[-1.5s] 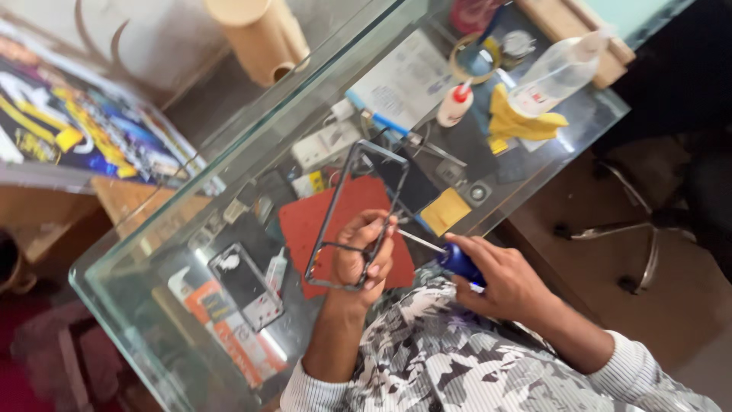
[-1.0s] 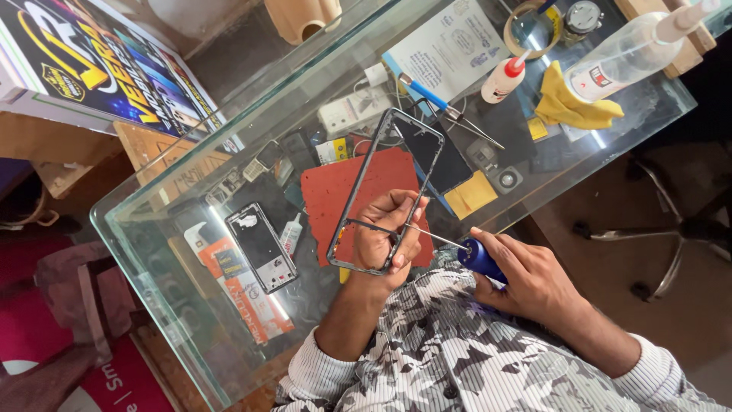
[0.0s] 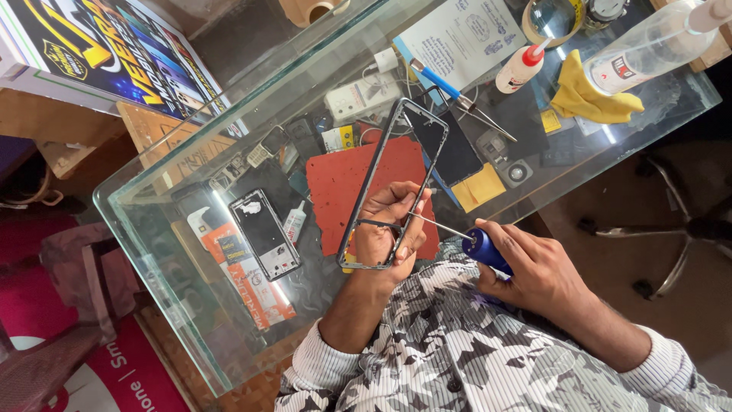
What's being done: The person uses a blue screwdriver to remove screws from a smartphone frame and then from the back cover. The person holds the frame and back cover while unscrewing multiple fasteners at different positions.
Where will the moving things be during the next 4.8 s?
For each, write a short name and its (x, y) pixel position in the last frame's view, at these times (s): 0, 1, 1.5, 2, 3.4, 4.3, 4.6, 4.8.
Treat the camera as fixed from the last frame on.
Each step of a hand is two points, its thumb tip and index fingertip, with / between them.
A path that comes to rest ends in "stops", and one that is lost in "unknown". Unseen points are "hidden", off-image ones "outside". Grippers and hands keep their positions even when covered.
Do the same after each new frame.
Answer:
black smartphone frame: (393, 184) (331, 191) (318, 193) (316, 193) (307, 188) (312, 190) stops
blue screwdriver: (482, 247) (414, 249) (399, 250) (397, 248) (385, 233) (396, 229) (397, 232) (394, 239)
left hand: (403, 198)/(414, 193) (343, 205)/(350, 198) (331, 210)/(336, 201) (330, 212)/(336, 202) (318, 203)/(327, 199) (326, 206)/(341, 184) (328, 214)/(343, 188) (326, 213)/(342, 190)
right hand: (484, 264)/(483, 219) (415, 263)/(413, 222) (402, 264)/(397, 223) (397, 263)/(395, 221) (385, 251)/(382, 208) (397, 245)/(393, 204) (399, 248)/(395, 207) (397, 254)/(391, 214)

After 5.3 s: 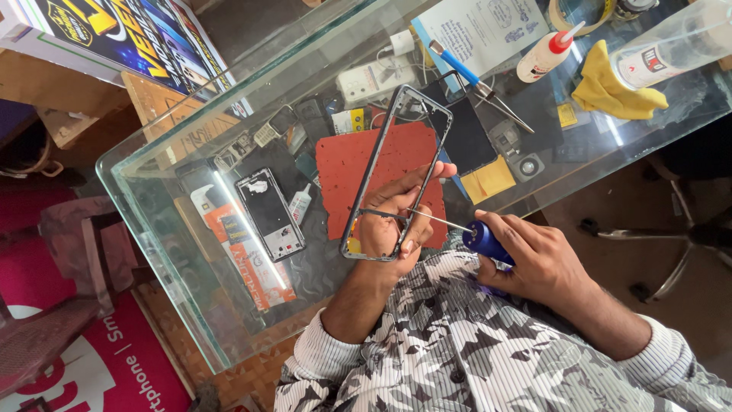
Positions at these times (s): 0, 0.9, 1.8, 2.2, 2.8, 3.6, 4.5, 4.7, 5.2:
black smartphone frame: (396, 174) (395, 181) (389, 193) (342, 226) (329, 230) (346, 258) (333, 271) (326, 268) (334, 287)
blue screwdriver: (483, 239) (478, 245) (481, 245) (462, 257) (450, 266) (441, 273) (437, 279) (429, 292) (432, 298)
left hand: (408, 193)/(432, 168) (406, 202)/(431, 176) (399, 198)/(424, 186) (375, 214)/(387, 212) (358, 214)/(364, 208) (363, 235)/(371, 227) (355, 253)/(357, 246) (348, 248)/(349, 244) (336, 255)/(349, 245)
right hand: (479, 258)/(483, 212) (479, 262)/(478, 218) (480, 265)/(479, 217) (463, 276)/(460, 228) (453, 286)/(445, 238) (442, 291)/(436, 245) (436, 297)/(430, 253) (428, 311)/(416, 272) (439, 316)/(414, 280)

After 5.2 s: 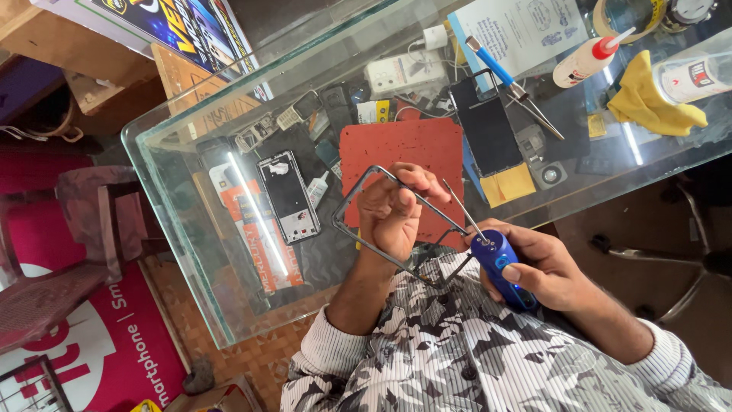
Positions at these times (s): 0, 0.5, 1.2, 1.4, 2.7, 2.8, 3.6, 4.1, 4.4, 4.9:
black smartphone frame: (404, 228) (402, 253) (402, 255) (405, 256) (383, 251) (384, 251) (389, 252) (387, 258) (404, 254) (382, 259)
blue screwdriver: (494, 254) (502, 247) (503, 246) (505, 244) (483, 237) (484, 236) (485, 232) (480, 237) (482, 239) (489, 242)
left hand: (410, 194)/(424, 185) (403, 224)/(409, 206) (427, 232)/(433, 204) (429, 233)/(439, 207) (409, 228)/(422, 194) (408, 230)/(422, 196) (418, 226)/(425, 180) (416, 230)/(417, 188) (420, 235)/(421, 193) (409, 228)/(423, 190)
right hand: (505, 270)/(472, 238) (498, 270)/(500, 216) (500, 265)/(507, 215) (504, 261)/(509, 213) (483, 254)/(486, 209) (484, 252)/(487, 210) (485, 249)/(486, 205) (481, 253)/(481, 211) (483, 256)/(484, 212) (492, 257)/(490, 214)

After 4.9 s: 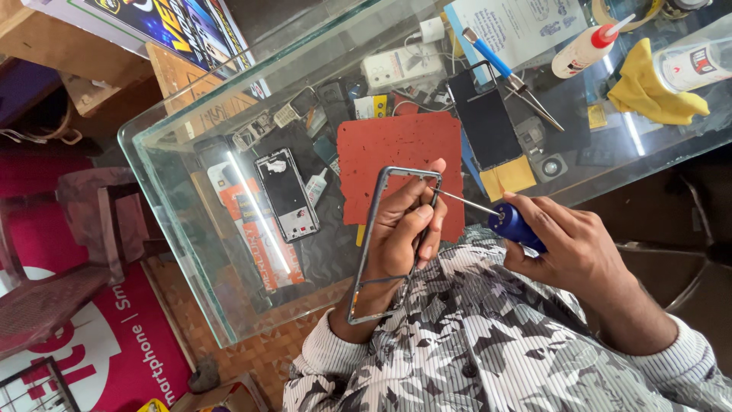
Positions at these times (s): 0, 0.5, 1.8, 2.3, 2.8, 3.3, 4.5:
black smartphone frame: (395, 244) (389, 242) (387, 236) (384, 235) (388, 237) (390, 237) (423, 238)
left hand: (423, 210)/(438, 167) (421, 212)/(440, 171) (423, 211)/(448, 170) (421, 212)/(445, 169) (423, 212)/(447, 169) (423, 213)/(444, 168) (420, 193)/(432, 171)

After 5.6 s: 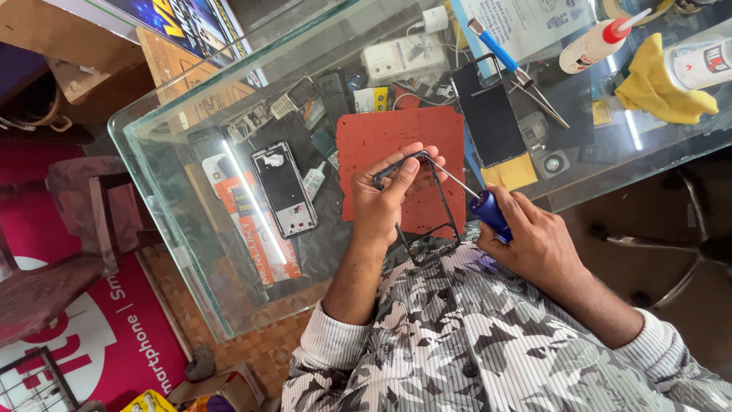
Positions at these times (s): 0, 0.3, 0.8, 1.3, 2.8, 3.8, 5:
black smartphone frame: (419, 208) (419, 209) (419, 208) (420, 213) (426, 219) (426, 224) (425, 229)
blue screwdriver: (487, 211) (487, 210) (491, 206) (503, 195) (510, 188) (494, 202) (485, 204)
left hand: (412, 163)/(420, 145) (412, 164)/(420, 146) (412, 163)/(425, 145) (379, 148)/(431, 147) (387, 138)/(456, 149) (375, 144)/(457, 157) (370, 152)/(459, 161)
right hand: (483, 226)/(493, 185) (484, 225)/(494, 183) (485, 220)/(495, 179) (503, 213)/(509, 171) (515, 202)/(512, 163) (497, 215)/(496, 175) (489, 221)/(492, 179)

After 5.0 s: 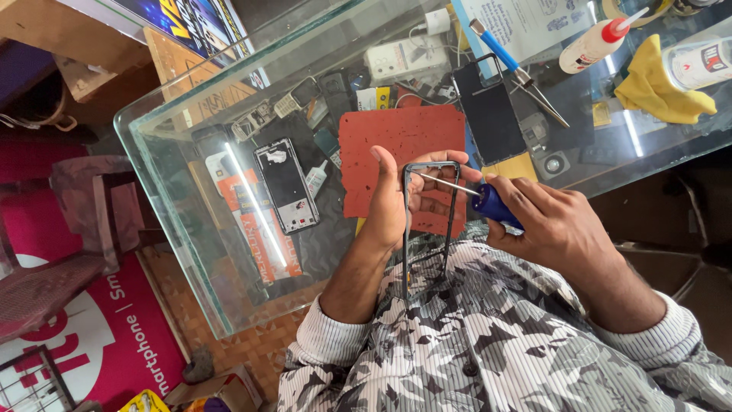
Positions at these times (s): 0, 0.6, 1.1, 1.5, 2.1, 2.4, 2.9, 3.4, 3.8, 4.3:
blue screwdriver: (492, 204) (495, 213) (495, 207) (496, 200) (499, 198) (496, 198) (503, 193) (498, 197) stops
right hand: (496, 222)/(500, 177) (498, 229)/(499, 185) (500, 224)/(498, 180) (501, 218)/(501, 173) (499, 217)/(502, 170) (499, 219)/(503, 173) (507, 209)/(510, 165) (499, 215)/(502, 171) stops

